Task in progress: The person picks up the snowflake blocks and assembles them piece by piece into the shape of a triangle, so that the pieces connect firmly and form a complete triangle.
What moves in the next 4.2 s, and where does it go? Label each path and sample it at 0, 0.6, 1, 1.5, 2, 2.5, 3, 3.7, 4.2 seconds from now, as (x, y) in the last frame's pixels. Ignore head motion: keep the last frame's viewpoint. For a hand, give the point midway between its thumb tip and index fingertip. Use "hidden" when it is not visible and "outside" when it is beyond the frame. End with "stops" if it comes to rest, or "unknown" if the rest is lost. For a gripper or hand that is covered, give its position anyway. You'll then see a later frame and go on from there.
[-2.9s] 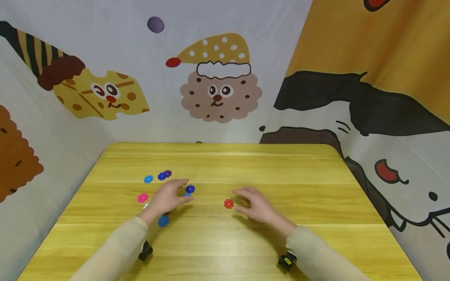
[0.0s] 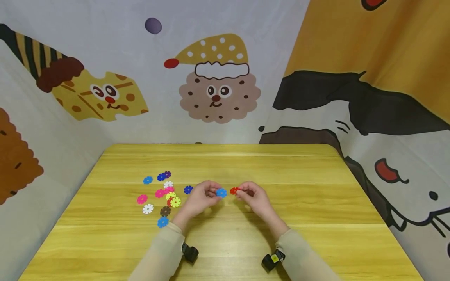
light blue snowflake block: (221, 193) (225, 193) (226, 194) (227, 194) (230, 194) (231, 194) stops
left hand: (222, 195) (226, 194) (228, 196) (229, 196) (230, 196) (228, 195) (197, 184) (190, 189) (190, 192)

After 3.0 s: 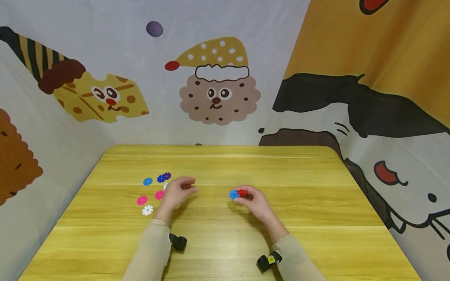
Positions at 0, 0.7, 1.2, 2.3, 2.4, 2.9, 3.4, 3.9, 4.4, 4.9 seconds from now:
dark blue snowflake block: (188, 191) (188, 191) (189, 192) (213, 194) (216, 195) (223, 196) (225, 195) (227, 193) stops
left hand: (197, 185) (190, 191) (190, 194) (215, 195) (218, 196) (224, 196) (226, 196) (227, 193) (225, 190) (218, 195)

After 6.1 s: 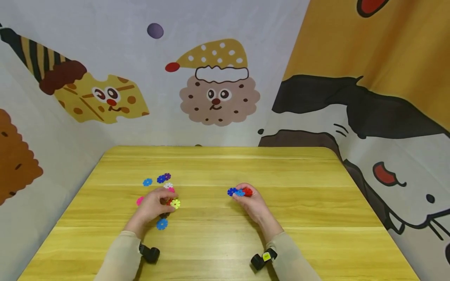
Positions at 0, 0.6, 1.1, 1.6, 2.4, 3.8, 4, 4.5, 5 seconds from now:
yellow snowflake block: (175, 204) (176, 205) (177, 203) (185, 197) (216, 192) (222, 191) (225, 193) stops
left hand: (177, 203) (178, 206) (178, 204) (185, 196) (216, 193) (220, 190) (222, 191) (215, 193) (177, 196)
right hand: (236, 194) (237, 194) (237, 194) (235, 195) (231, 197) (228, 192) (227, 193) (230, 192) (231, 192)

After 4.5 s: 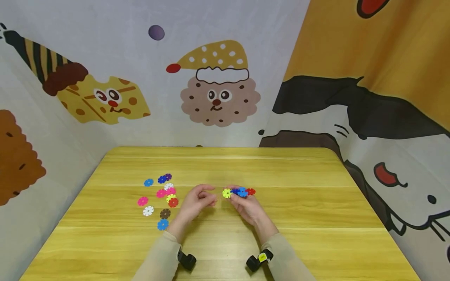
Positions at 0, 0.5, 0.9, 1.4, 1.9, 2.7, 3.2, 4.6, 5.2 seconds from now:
white snowflake block: (148, 211) (148, 211) (148, 211) (148, 211) (148, 211) (150, 207) (181, 198) (221, 194) (221, 197)
left hand: (216, 193) (178, 196) (155, 202) (149, 209) (150, 212) (154, 209) (183, 199) (225, 195) (222, 194)

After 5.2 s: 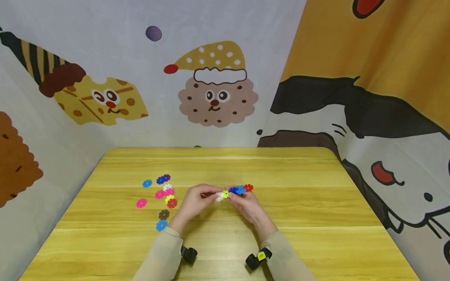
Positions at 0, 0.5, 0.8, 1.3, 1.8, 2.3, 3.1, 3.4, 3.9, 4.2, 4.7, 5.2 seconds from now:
red snowflake block: (248, 188) (245, 175) (242, 172) (242, 170) (243, 168) (243, 168) (243, 168) (242, 168) (242, 168) (241, 168) stops
light blue snowflake block: (240, 190) (238, 180) (237, 178) (238, 176) (240, 175) (240, 175) (240, 175) (240, 174) (240, 175) (239, 175) (237, 175) (236, 176)
dark blue snowflake block: (233, 190) (233, 183) stops
yellow snowflake block: (225, 194) (227, 189) (228, 189) stops
white snowflake block: (219, 197) (222, 193) (223, 194) (227, 194) stops
pink snowflake block: (141, 203) (141, 203) (141, 203) (141, 203) (141, 203) (141, 203) (141, 203) (141, 205) (145, 202) (165, 199) (210, 193) (221, 190)
left hand: (220, 194) (221, 193) (221, 194) (193, 192) (154, 192) (143, 199) (143, 205) (142, 206) (146, 203) (165, 199) (209, 192) (221, 188)

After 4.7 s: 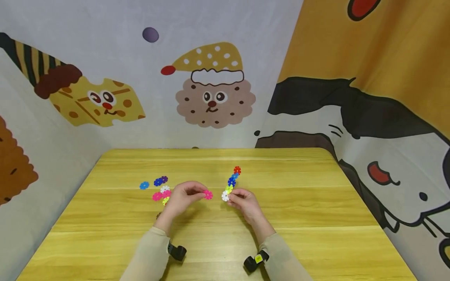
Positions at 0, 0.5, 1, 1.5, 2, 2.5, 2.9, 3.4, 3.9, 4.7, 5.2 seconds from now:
pink snowflake block: (207, 194) (219, 191) (222, 193) (221, 193) (224, 192) stops
pink snowflake block: (157, 197) (157, 197) (157, 197) (157, 197) (157, 197) (157, 197) (157, 197) (157, 197) (157, 198) (153, 196) (172, 189)
left hand: (206, 193) (219, 189) (221, 194) (220, 192) (223, 192) (195, 194) (163, 191) (158, 197) (158, 199) (157, 196) (175, 190)

